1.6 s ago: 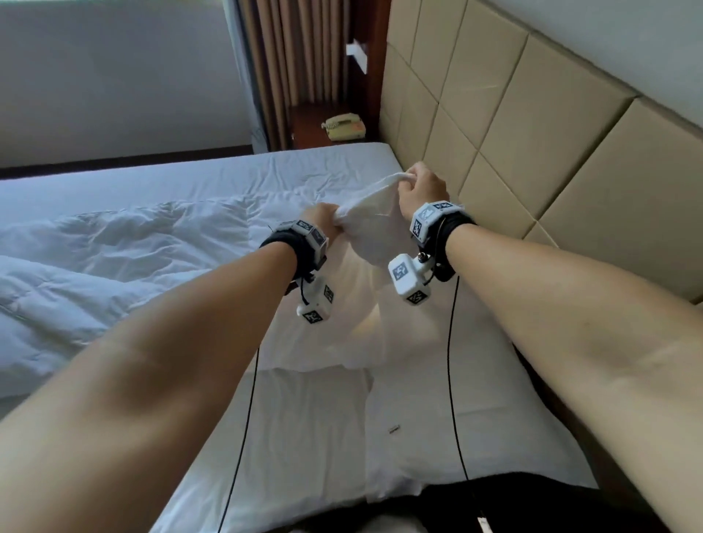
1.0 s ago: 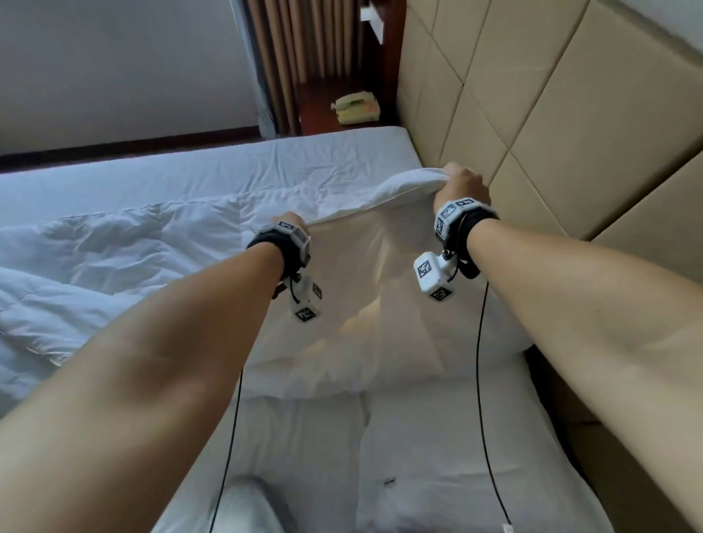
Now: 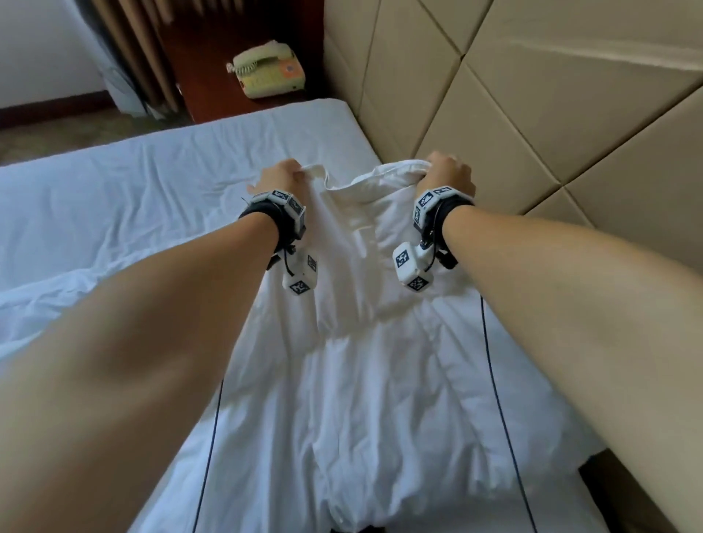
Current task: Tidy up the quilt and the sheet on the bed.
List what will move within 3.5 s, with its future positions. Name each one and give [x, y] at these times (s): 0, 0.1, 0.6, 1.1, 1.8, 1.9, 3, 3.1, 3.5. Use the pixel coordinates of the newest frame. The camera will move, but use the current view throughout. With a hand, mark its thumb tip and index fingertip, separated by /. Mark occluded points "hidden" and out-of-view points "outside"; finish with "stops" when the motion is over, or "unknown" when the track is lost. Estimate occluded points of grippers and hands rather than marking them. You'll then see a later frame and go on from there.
white quilt: [330, 385] [328, 386] [95, 289] stops
left hand: [303, 178]/[302, 185] [311, 186]/[310, 190] [358, 219]/[341, 202] [558, 344]/[500, 283] unknown
right hand: [440, 175]/[429, 168] [421, 189]/[422, 176] [416, 245]/[416, 222] [645, 431]/[616, 374] unknown

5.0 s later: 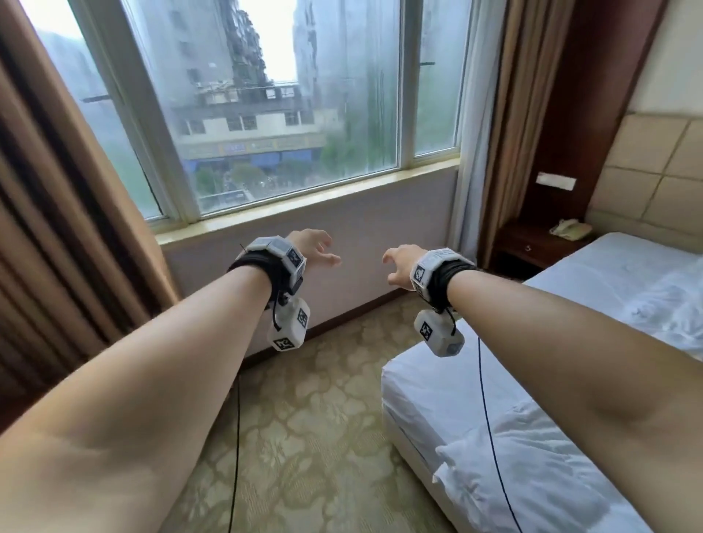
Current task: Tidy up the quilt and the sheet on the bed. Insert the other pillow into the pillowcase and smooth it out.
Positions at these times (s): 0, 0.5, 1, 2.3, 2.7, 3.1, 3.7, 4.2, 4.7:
white quilt: [571, 462] [571, 462] [571, 462] [571, 462] [571, 462] [571, 462] [571, 462] outside outside
left hand: [340, 258]/[330, 245] [379, 191]/[377, 183] [411, 164]/[412, 160] [569, 152]/[577, 151] [612, 153]/[622, 152] [649, 164]/[658, 165] outside outside outside
right hand: [390, 276]/[386, 259] [414, 203]/[416, 195] [438, 176]/[444, 171] [590, 171]/[604, 169] [625, 173]/[640, 173] [663, 181]/[679, 183] outside outside outside

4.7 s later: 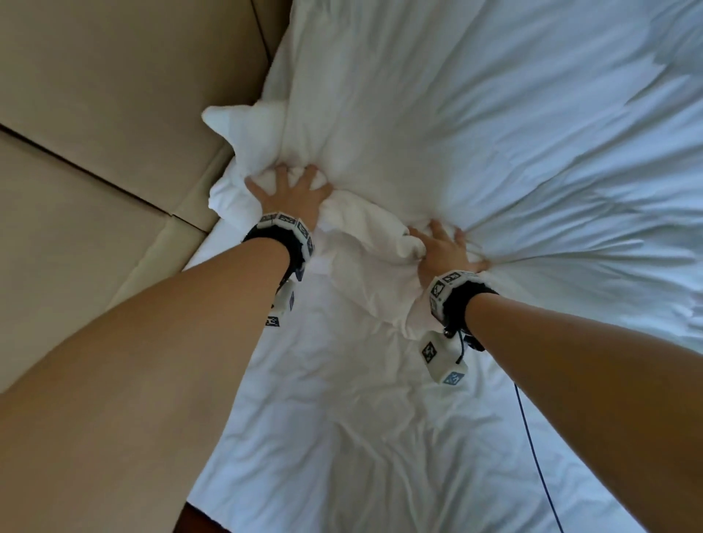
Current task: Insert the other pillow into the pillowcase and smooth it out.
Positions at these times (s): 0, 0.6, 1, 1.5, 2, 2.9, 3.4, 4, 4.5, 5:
white quilt: [538, 187] [556, 206] [630, 251] outside outside outside outside outside outside outside
left hand: [318, 205]/[336, 183] [281, 262]/[300, 217] [370, 294]/[392, 230] [556, 395]/[623, 350] [557, 382]/[596, 358] outside outside outside outside outside
right hand: [425, 255]/[404, 225] [407, 295]/[388, 250] [435, 331]/[456, 261] [660, 446]/outside outside outside outside outside outside outside

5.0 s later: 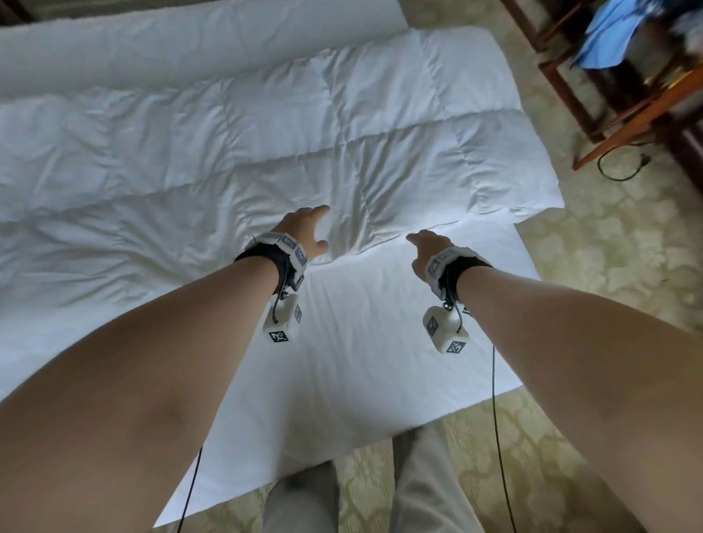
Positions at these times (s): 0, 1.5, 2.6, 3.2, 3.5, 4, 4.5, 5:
white quilt: [231, 176] [342, 148] [195, 135] [195, 135] [195, 135] outside outside outside
left hand: [327, 240]/[327, 203] [410, 219]/[398, 204] outside outside outside outside outside outside
right hand: [425, 255]/[411, 236] [446, 224]/[448, 202] outside outside outside outside outside outside

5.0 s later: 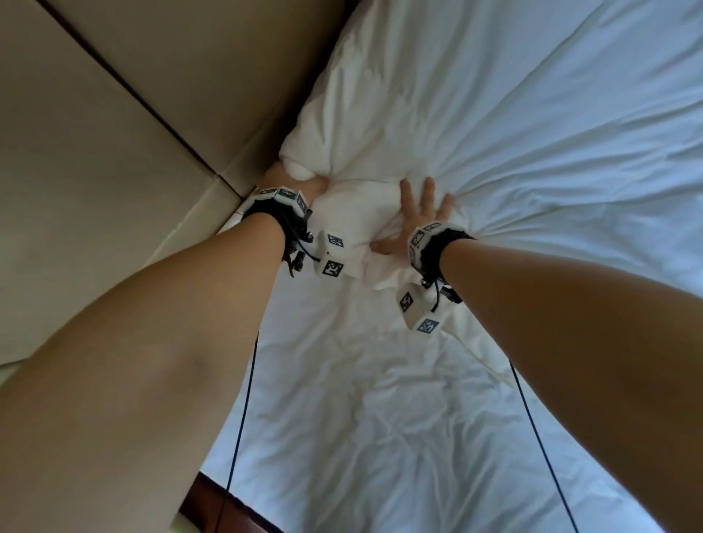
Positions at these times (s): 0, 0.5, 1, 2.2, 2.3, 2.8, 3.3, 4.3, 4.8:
white quilt: [527, 165] [600, 180] outside [694, 309] [700, 315] outside outside outside outside
left hand: [332, 176]/[295, 169] [383, 184]/[346, 139] outside outside outside outside outside outside unknown
right hand: [363, 247]/[402, 180] [406, 216]/[436, 188] outside outside outside outside outside outside outside

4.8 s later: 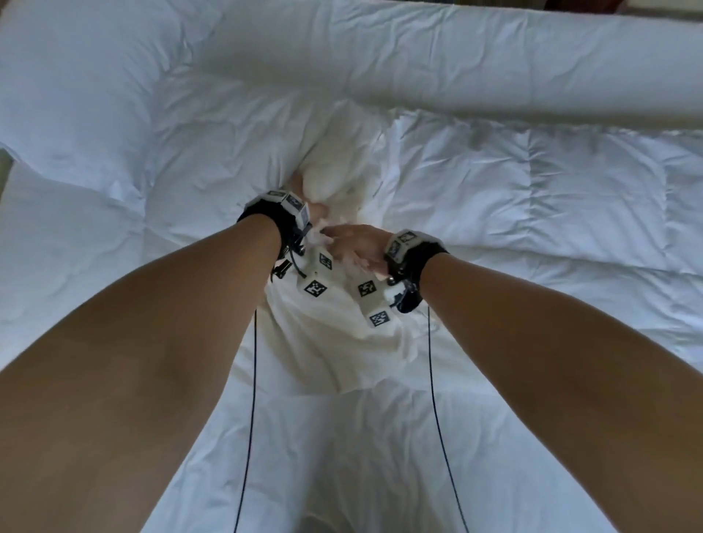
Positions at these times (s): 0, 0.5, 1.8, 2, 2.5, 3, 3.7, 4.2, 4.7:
white quilt: [428, 225] [407, 213] [476, 241] [506, 246] [517, 243] [582, 227] stops
right hand: [331, 260]/[323, 241] [315, 151]/[342, 193] [457, 307]/[462, 282] [506, 323]/[502, 292] [512, 345]/[519, 302] [670, 498]/[645, 437] unknown

